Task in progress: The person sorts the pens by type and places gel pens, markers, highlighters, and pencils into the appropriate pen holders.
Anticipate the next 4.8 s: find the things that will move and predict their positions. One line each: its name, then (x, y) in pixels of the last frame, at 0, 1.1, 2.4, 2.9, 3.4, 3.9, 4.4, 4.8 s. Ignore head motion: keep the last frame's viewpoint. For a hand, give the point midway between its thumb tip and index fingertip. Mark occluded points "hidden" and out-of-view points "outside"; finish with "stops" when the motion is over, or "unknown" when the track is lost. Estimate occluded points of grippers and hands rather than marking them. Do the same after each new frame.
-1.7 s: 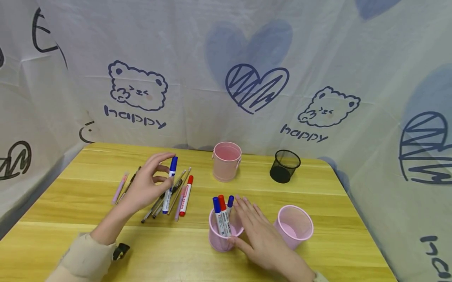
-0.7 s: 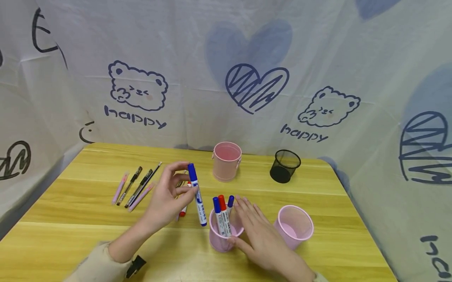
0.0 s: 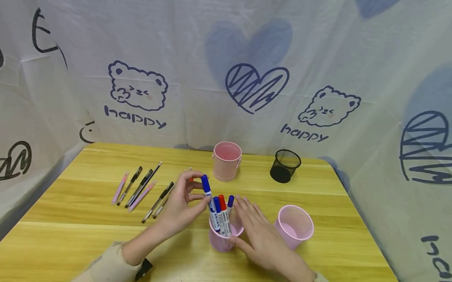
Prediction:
blue-capped whiteboard marker: (211, 204) (215, 216) stops
left hand: (206, 185) (214, 201) (193, 175) (189, 173) (191, 179) (193, 182) stops

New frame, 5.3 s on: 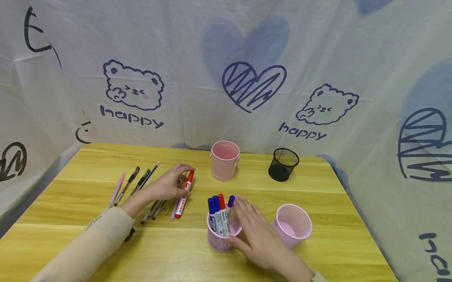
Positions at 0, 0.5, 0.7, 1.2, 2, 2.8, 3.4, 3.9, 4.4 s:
red-capped whiteboard marker: (185, 194) (185, 194) (187, 194) (189, 193) (194, 194) (211, 206) (213, 216) (215, 219) (217, 222)
left hand: (193, 179) (193, 177) (194, 176) (194, 175) (194, 173) (206, 186) (214, 201) (216, 207) (217, 213)

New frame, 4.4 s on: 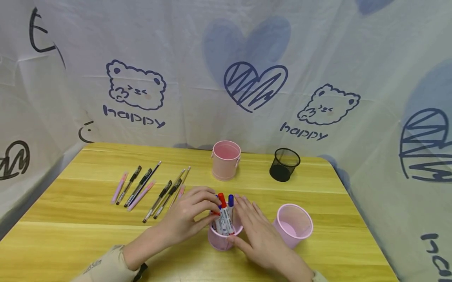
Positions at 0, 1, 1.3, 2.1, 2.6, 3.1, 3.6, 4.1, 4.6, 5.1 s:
pink and lilac highlighter: (182, 191) (182, 191) (182, 191) (182, 191) (182, 191) (176, 206) (180, 204) (181, 200) (180, 199) (178, 203)
left hand: (218, 212) (187, 184) (173, 178) (174, 177) (184, 184) (186, 190) (190, 189) (191, 183) (190, 173) (188, 166)
right hand: (229, 213) (247, 201) (265, 197) (289, 205) (291, 210) stops

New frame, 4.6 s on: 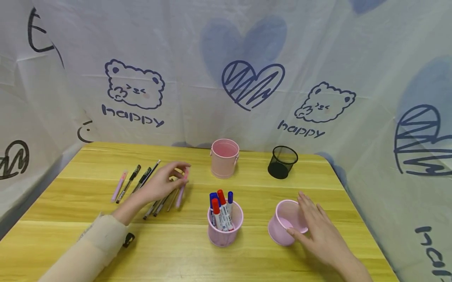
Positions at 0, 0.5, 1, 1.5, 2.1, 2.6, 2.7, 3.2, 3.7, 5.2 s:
pink and lilac highlighter: (182, 188) (184, 181) (186, 178) (204, 179) (238, 185) (271, 196) (276, 199) (283, 211) (284, 221) (286, 221)
left hand: (189, 171) (187, 164) (186, 160) (197, 162) (229, 172) (263, 183) (269, 184) (280, 194) (280, 204) (203, 167)

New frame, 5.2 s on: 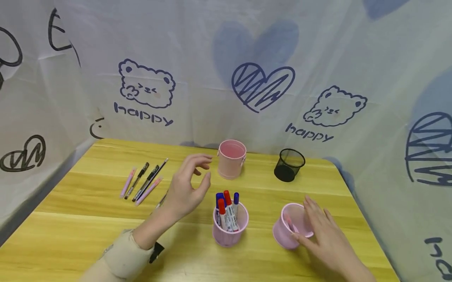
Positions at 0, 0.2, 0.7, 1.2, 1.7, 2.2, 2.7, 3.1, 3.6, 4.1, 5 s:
pink and lilac highlighter: (148, 191) (148, 191) (148, 191) (148, 191) (148, 191) (149, 192) (149, 192) (149, 191) (155, 186) (168, 176) (187, 173)
left hand: (210, 167) (198, 163) (180, 165) (166, 170) (165, 176) (168, 177) (167, 178) (167, 176) (170, 169) (176, 162) (188, 157)

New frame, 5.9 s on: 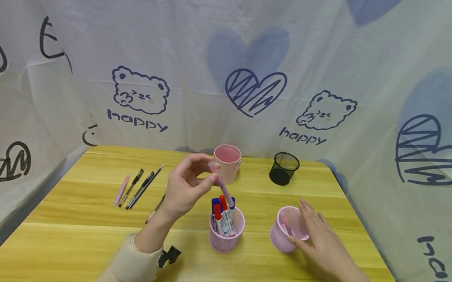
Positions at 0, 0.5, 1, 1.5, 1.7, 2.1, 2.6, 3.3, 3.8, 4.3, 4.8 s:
pink and lilac highlighter: (222, 184) (254, 192) (279, 212) (284, 219) (285, 221) (288, 223) stops
left hand: (216, 168) (244, 181) (270, 199) (278, 209) (278, 211) (278, 211) (277, 213) (271, 202) (239, 177) (201, 165) (174, 163)

